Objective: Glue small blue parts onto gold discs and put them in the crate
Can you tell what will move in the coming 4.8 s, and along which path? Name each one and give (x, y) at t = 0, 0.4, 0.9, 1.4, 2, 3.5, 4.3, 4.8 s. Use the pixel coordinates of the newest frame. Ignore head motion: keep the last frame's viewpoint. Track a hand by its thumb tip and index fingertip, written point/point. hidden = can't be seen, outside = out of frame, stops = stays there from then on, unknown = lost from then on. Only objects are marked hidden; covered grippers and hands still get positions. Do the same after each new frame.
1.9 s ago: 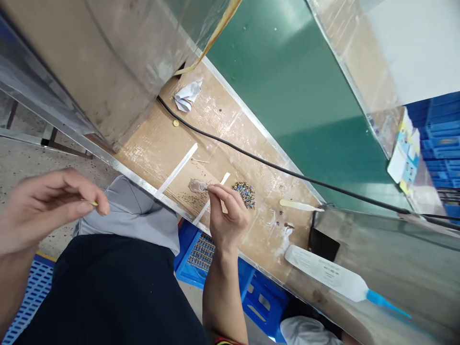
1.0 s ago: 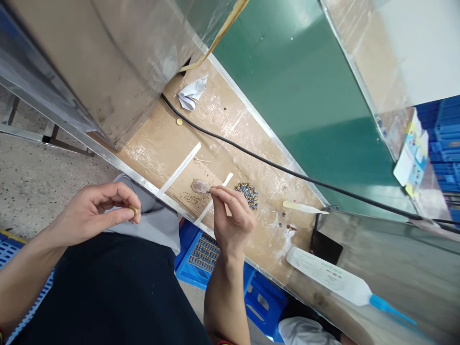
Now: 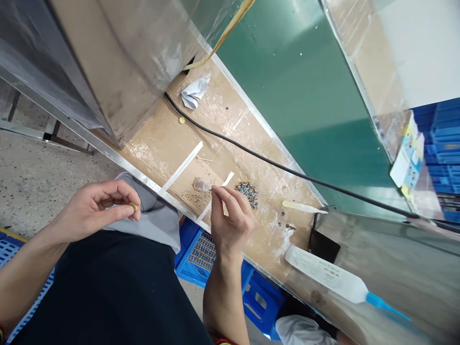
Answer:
small gold disc: (135, 207) (135, 207) (135, 206) (161, 203) (189, 210) hidden (195, 223) hidden
small blue and gold part: (210, 190) (211, 191) (211, 191) (214, 190) (197, 213) (196, 222) (198, 232) hidden
left hand: (135, 206)/(136, 208) (135, 206)/(136, 208) (135, 205)/(136, 207) (167, 208)/(168, 202) (190, 216)/(201, 205) (190, 224)/(205, 213) (191, 224)/(215, 210) (200, 222)/(203, 208)
right hand: (216, 193)/(211, 188) (218, 193)/(214, 189) (218, 193)/(212, 189) (222, 192)/(218, 189) (201, 216)/(204, 214) (199, 229)/(204, 231) (199, 222)/(201, 225) (198, 228)/(204, 226)

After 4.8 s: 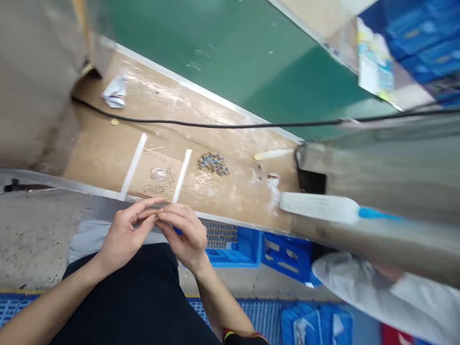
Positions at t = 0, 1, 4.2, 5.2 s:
left hand: (160, 215)/(164, 200) (172, 224)/(169, 199) unknown
right hand: (161, 221)/(158, 217) (228, 238)/(234, 238) (170, 178)/(166, 177) (169, 181)/(164, 180)

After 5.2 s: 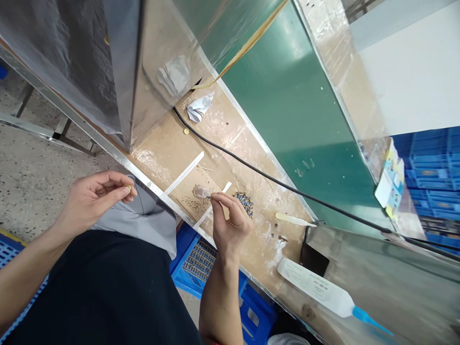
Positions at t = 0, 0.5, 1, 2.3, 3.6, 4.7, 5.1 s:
small gold disc: (130, 188) (130, 187) (132, 187) (158, 207) (178, 215) (178, 221) (178, 222)
small blue and gold part: (208, 196) (207, 196) (211, 197) (213, 197) (190, 221) (185, 223) (183, 224)
left hand: (133, 186)/(132, 186) (132, 187)/(132, 186) (134, 187)/(134, 184) (163, 211)/(167, 206) (185, 220)/(187, 213) (180, 222)/(184, 219) (183, 222)/(181, 222)
right hand: (214, 199)/(211, 197) (213, 200)/(209, 197) (218, 200)/(215, 197) (220, 200)/(216, 197) (195, 224)/(198, 224) (187, 228)/(189, 228) (184, 229)/(190, 229)

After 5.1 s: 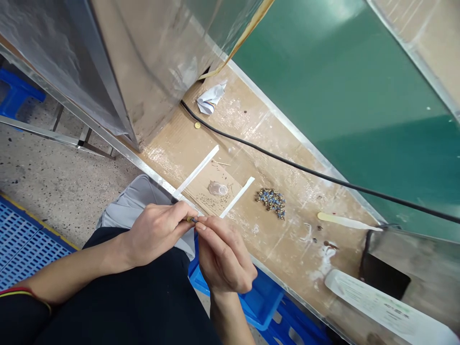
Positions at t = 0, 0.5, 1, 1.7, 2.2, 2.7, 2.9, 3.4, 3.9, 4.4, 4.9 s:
small gold disc: (189, 218) (195, 219) (196, 221) hidden hidden hidden (201, 220) hidden hidden hidden hidden
small blue and gold part: (194, 220) (195, 223) (195, 224) (196, 224) (200, 234) (203, 238) (199, 226) hidden hidden hidden hidden
left hand: (195, 219)/(193, 219) (190, 220)/(204, 216) (190, 219)/(202, 219) (192, 220)/(203, 220) (197, 226)/(215, 215) (194, 228)/(218, 218) (199, 222)/(213, 208) (208, 231)/(207, 215) (207, 228)/(200, 212) (208, 231)/(199, 216) (197, 227)/(194, 212)
right hand: (197, 227)/(200, 225) (196, 231)/(200, 231) (194, 237)/(193, 237) (195, 234)/(198, 233) (206, 228)/(210, 225) (207, 228)/(206, 230) (207, 226)/(212, 224) (238, 262)/(237, 257) (245, 278)/(249, 282) (238, 276)/(244, 279) (242, 279)/(247, 283)

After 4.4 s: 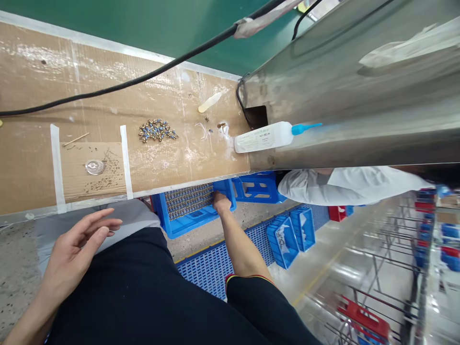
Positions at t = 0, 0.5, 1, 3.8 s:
left hand: (110, 224)/(111, 211) (105, 227)/(108, 211) (94, 232)/(100, 216) unknown
right hand: (210, 199)/(215, 197) (209, 201)/(214, 199) (159, 153)/(154, 155) (102, 174)/(92, 177)

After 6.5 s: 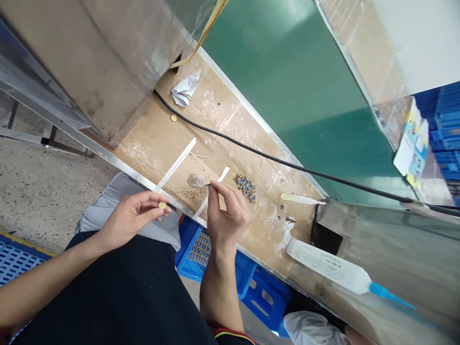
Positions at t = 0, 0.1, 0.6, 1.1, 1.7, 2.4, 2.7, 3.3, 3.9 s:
small gold disc: (162, 205) (162, 205) (169, 206) (176, 210) (175, 211) hidden hidden (179, 220) (185, 220)
small blue and gold part: (208, 185) (208, 184) (214, 193) (183, 212) (181, 211) (179, 215) (179, 219) (180, 225) (185, 226)
left hand: (166, 209)/(169, 202) (166, 209)/(168, 203) (172, 211)/(176, 201) (179, 214)/(186, 203) (177, 215)/(185, 204) (175, 219)/(187, 208) (175, 219)/(189, 208) (172, 217)/(184, 216) (178, 219)/(193, 209)
right hand: (213, 187)/(209, 184) (213, 187)/(209, 183) (218, 197)/(219, 192) (188, 214)/(189, 212) (186, 214)/(186, 212) (182, 223)/(185, 221) (182, 225)/(184, 223) (189, 225)/(190, 221) (192, 219)/(192, 224)

